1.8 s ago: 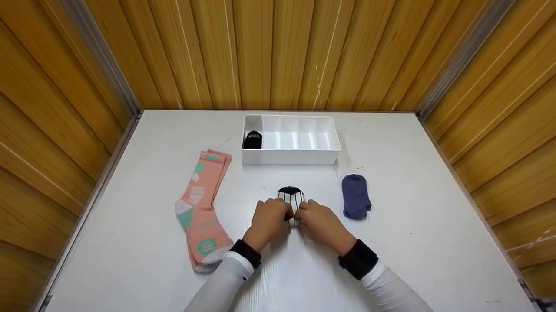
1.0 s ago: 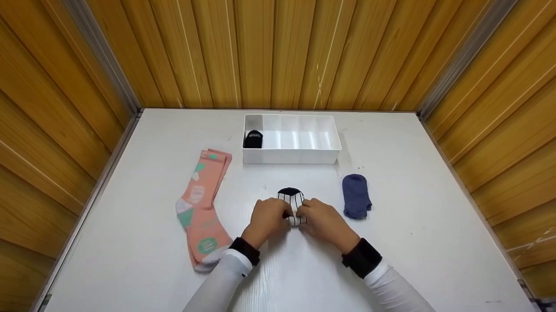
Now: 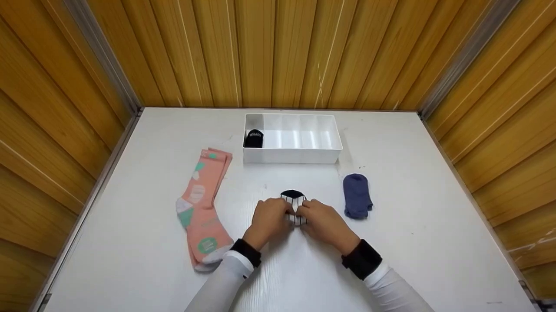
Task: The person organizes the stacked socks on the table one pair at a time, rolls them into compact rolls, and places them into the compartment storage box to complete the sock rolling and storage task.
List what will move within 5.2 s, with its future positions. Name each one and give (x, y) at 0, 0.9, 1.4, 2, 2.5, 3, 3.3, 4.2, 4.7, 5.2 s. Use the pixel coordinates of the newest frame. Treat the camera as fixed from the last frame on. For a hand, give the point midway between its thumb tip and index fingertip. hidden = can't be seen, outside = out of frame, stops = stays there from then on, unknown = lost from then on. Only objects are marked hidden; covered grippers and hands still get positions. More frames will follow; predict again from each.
left hand: (298, 221) (296, 218) (295, 216) (295, 214) (295, 213) (296, 215) (296, 214) (297, 213) (298, 212) (294, 208)

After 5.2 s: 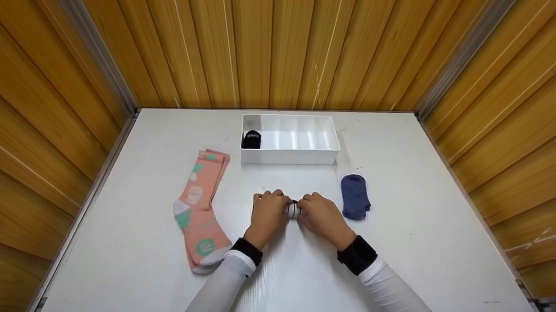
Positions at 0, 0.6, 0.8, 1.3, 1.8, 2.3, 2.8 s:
white and black striped socks: (293, 210) (289, 208) (288, 206) (286, 206) (287, 201) (291, 157) hidden
left hand: (292, 209) (292, 205) (292, 197) (244, 144) stops
right hand: (305, 217) (300, 211) (300, 211) (298, 213) (300, 211) (301, 165) unknown

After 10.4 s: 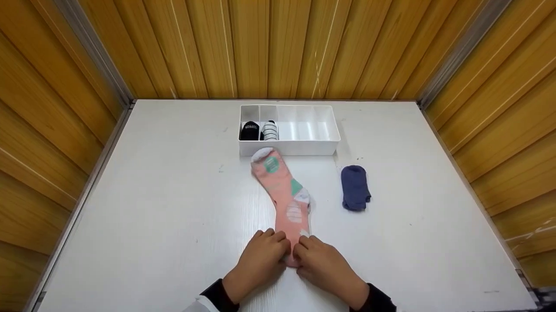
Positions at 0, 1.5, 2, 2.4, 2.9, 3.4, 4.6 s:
left hand: (287, 260) (293, 247) (293, 250) (292, 247) (290, 244) (291, 242) (290, 237)
right hand: (304, 266) (303, 254) (302, 250) (302, 257) (304, 248) (307, 252) (304, 244)

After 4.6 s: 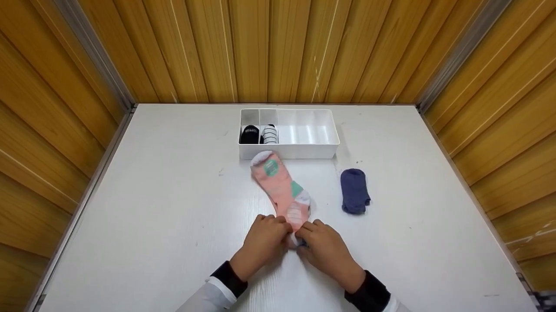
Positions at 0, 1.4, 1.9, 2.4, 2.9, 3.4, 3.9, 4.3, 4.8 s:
left hand: (290, 240) (293, 235) (293, 231) (293, 226) (293, 221) (292, 219) (292, 222) (291, 226) (296, 230)
right hand: (304, 247) (302, 239) (303, 236) (303, 234) (303, 227) (305, 228) (305, 225) (301, 235) (301, 234)

